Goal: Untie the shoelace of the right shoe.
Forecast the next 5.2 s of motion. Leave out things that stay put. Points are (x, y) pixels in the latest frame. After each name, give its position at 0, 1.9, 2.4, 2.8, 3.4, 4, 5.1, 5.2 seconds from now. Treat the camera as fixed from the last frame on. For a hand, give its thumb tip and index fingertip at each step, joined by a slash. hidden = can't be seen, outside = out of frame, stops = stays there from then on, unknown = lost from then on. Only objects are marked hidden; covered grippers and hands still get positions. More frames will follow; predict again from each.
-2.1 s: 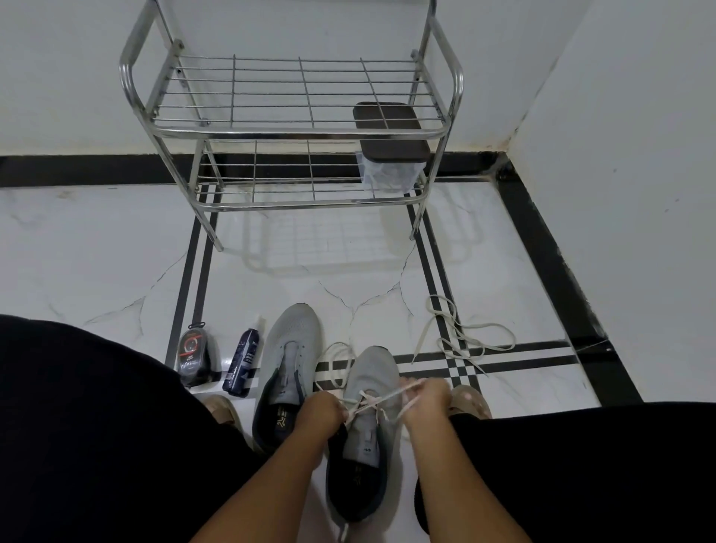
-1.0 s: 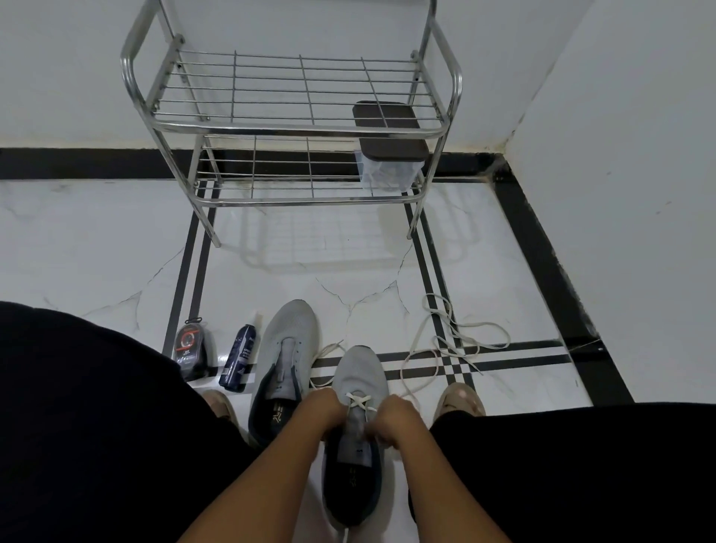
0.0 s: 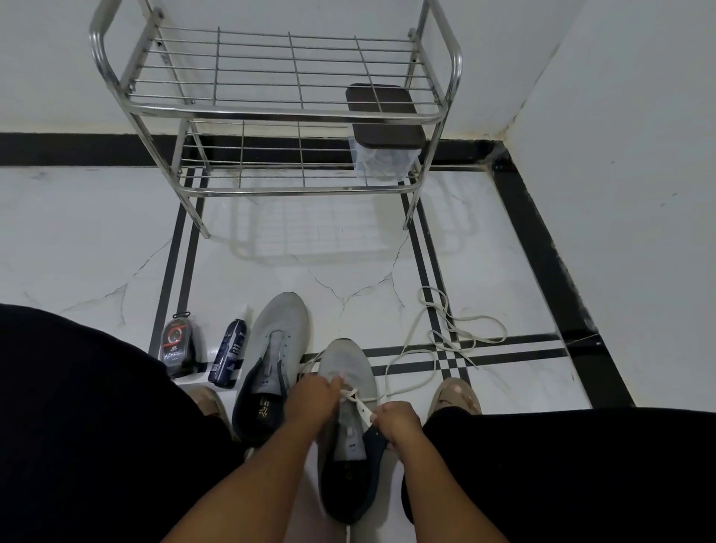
white shoelace: (352, 395) (323, 386) (328, 369) (329, 381) (330, 391) (349, 396) (355, 393) (357, 392)
left hand: (338, 379)/(325, 396) (304, 329)/(278, 330) (335, 398)/(331, 404) (333, 408)/(332, 414) (331, 413)/(334, 416) (324, 410)/(324, 412) (324, 406)/(321, 407) (325, 404)/(321, 404)
right hand: (373, 420)/(371, 417) (379, 417)/(373, 417) (376, 429)/(381, 427) (347, 403)/(344, 408) (354, 400)/(355, 402) (372, 343)/(364, 339) (403, 356)/(391, 362) (408, 354)/(397, 362)

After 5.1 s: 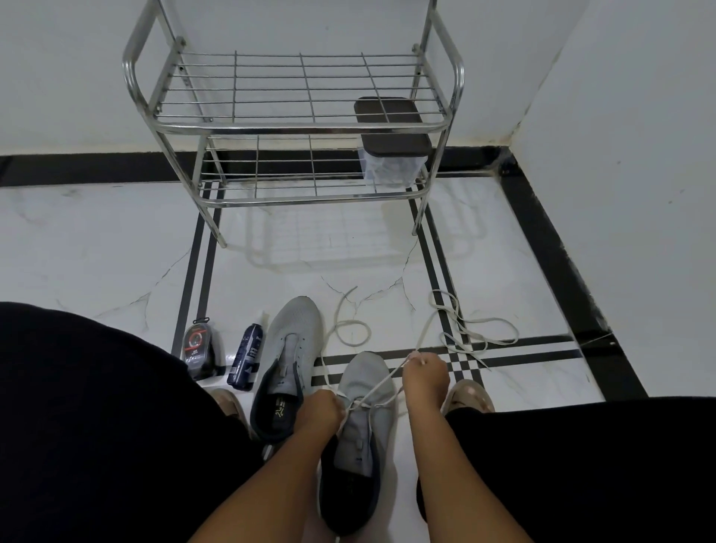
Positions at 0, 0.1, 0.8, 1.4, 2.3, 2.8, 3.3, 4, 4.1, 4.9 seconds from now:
white shoelace: (369, 394) (371, 393) (376, 398) (369, 396) (360, 385) (341, 368) (355, 383) (355, 389) (340, 375) (336, 386)
left hand: (339, 407)/(335, 409) (339, 405)/(336, 406) (341, 403)/(336, 397) (359, 409)/(355, 408) (363, 387)/(356, 394) (328, 370)/(334, 370) (350, 389)/(351, 391) (355, 400)/(356, 403) (338, 374)/(344, 379) (336, 388)/(328, 390)
right hand: (415, 356)/(404, 363) (420, 355)/(409, 362) (387, 397)/(394, 405) (390, 424)/(390, 428) (392, 412)/(391, 416) (394, 417)/(389, 423) (396, 419)/(393, 421) (394, 419)/(392, 423) (396, 422)/(392, 424) (375, 419)/(375, 405)

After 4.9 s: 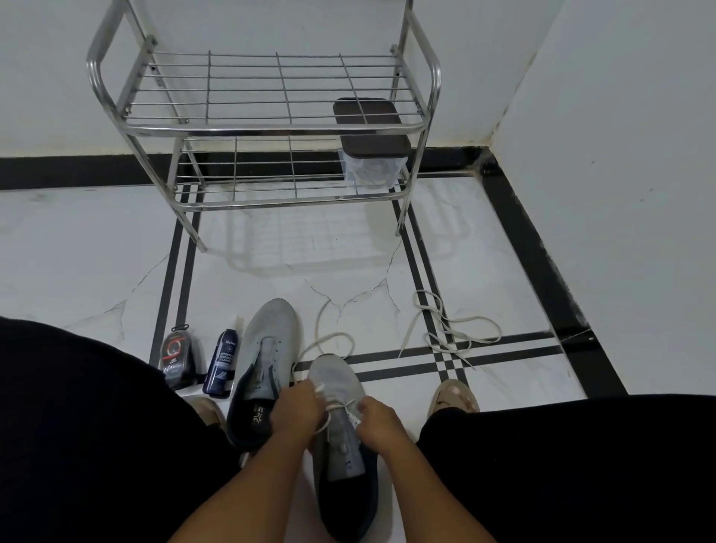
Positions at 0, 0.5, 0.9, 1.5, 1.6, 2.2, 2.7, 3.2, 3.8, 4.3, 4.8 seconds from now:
white shoelace: (320, 390) (331, 397) (329, 384) (323, 386) (319, 389) (321, 401) (331, 357) (332, 366) (356, 382) (354, 371) (396, 373)
left hand: (319, 392)/(312, 395) (335, 404)/(335, 402) (333, 386)/(330, 388) (328, 390)/(324, 396) (325, 388)/(329, 403) (324, 396)/(326, 404) (325, 344)/(305, 346) (330, 385)/(319, 354) (337, 404)/(327, 420) (328, 414)/(327, 422) (332, 413)/(328, 418)
right hand: (359, 422)/(359, 408) (351, 428)/(346, 409) (361, 426)/(358, 410) (356, 418)/(358, 413) (351, 413)/(355, 410) (347, 416)/(347, 395) (364, 408)/(361, 392) (354, 413)/(346, 414) (380, 380)/(373, 378) (348, 410)/(348, 415) (428, 340)/(423, 342)

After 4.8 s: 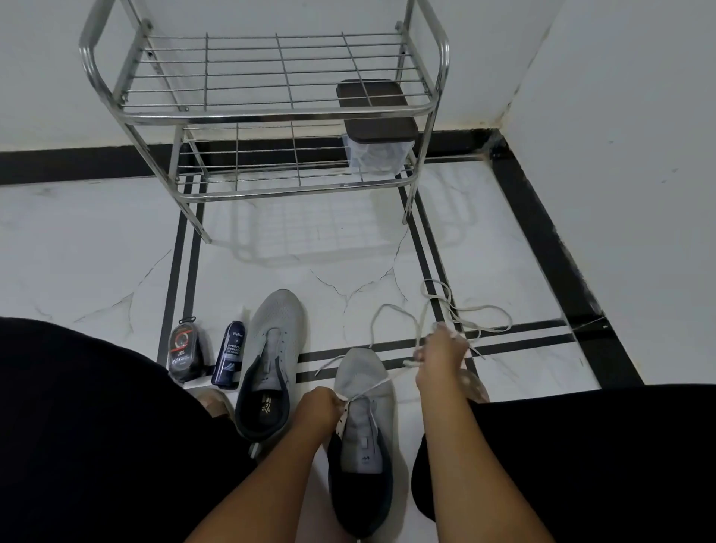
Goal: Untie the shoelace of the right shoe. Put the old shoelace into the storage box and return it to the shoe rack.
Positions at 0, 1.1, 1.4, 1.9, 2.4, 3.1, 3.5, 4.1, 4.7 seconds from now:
gray sneaker: (361, 441) (354, 437) (350, 446) (350, 446) (350, 446) (350, 446) (345, 432) (332, 322) (330, 303)
gray sneaker: (270, 364) (270, 364) (270, 364) (270, 364) (270, 364) (270, 364) (260, 363) (277, 336) (272, 322)
white shoelace: (405, 364) (399, 355) (406, 343) (362, 306) (395, 324) (419, 301) (407, 300) stops
left hand: (340, 403)/(337, 409) (329, 400)/(323, 404) (397, 364)/(386, 365) (349, 240)/(361, 239) (353, 372)/(357, 381) (298, 358)/(306, 345) (259, 386)/(260, 381) (253, 350)/(258, 345) (314, 323)/(313, 308)
right hand: (438, 331)/(432, 333) (397, 355)/(392, 359) (358, 324)/(367, 335) (361, 315)/(351, 322) (436, 287)/(423, 298) (409, 320)/(431, 304) (376, 436)/(382, 428) (358, 323)/(355, 326) (351, 205)/(347, 207)

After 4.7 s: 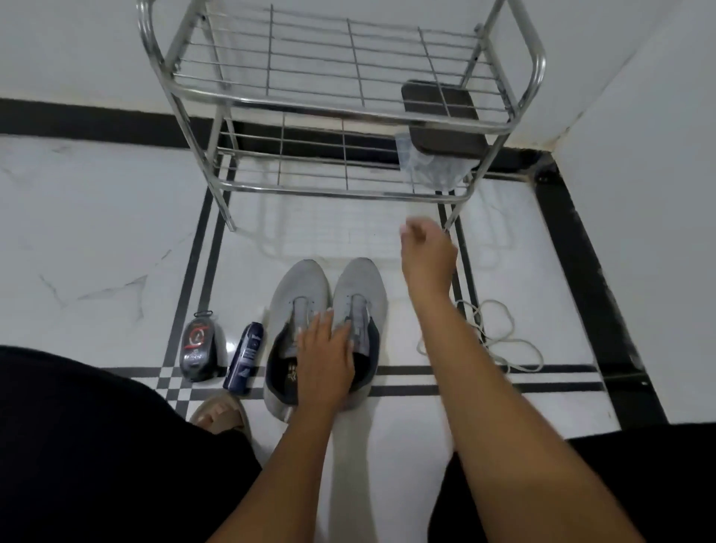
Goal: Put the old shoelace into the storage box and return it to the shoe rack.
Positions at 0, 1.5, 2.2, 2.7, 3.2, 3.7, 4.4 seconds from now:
clear plastic storage box: (436, 161) (432, 278) (365, 326) (370, 319) (426, 343) (431, 358) (362, 276)
dark brown box lid: (443, 119) (465, 228) (502, 292) (504, 336) (559, 338) stops
bundle of white shoelaces: hidden (499, 299) (403, 311) (418, 317) (473, 337) (464, 336) (524, 328)
left hand: (345, 343)/(344, 325) (431, 261)/(474, 283) (357, 301)/(383, 310) (375, 298)/(404, 310) (418, 317)/(436, 335) (458, 342)/(426, 315) (387, 274)/(370, 276)
right hand: (411, 225)/(405, 225) (492, 249)/(484, 245) (529, 306)/(519, 312) (512, 362)/(517, 364) (473, 341)/(466, 348) (430, 364)/(442, 311) (484, 334)/(485, 324)

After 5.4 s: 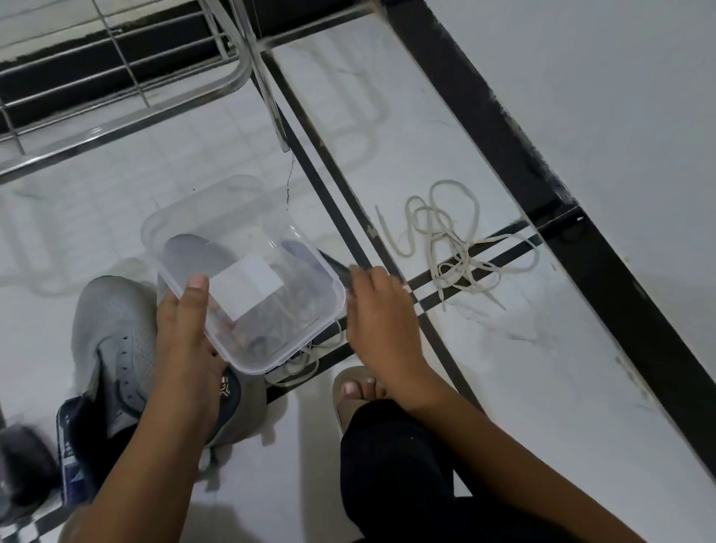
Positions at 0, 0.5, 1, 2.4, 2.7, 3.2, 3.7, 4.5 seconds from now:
white shoelace: (423, 235) (420, 226) (425, 259) (307, 318) (290, 304) (242, 292) (238, 294) (256, 299)
white shoelace: (470, 246) (466, 237) (436, 256) (330, 321) (305, 307) (260, 292) (258, 294) (276, 299)
clear plastic storage box: (244, 274) (262, 280) (309, 305) (313, 309) (313, 306) (237, 276) (235, 279) (254, 285)
dark brown box lid: (333, 286) (337, 287) (337, 287) (337, 287) (337, 287) (336, 288) (343, 293) (354, 285)
left hand: (200, 275)/(205, 262) (221, 278)/(223, 265) (281, 291)/(254, 280) (286, 303)/(259, 286) (288, 300)/(266, 283) (199, 284)/(202, 273) (196, 283)/(199, 270) (216, 291)/(216, 273)
right hand: (352, 298)/(352, 266) (402, 234)/(470, 225) (430, 255)/(422, 256) (373, 254)/(362, 254) (311, 325)/(315, 333) (371, 282)/(380, 280) (387, 283)/(392, 293) (393, 281)/(400, 287)

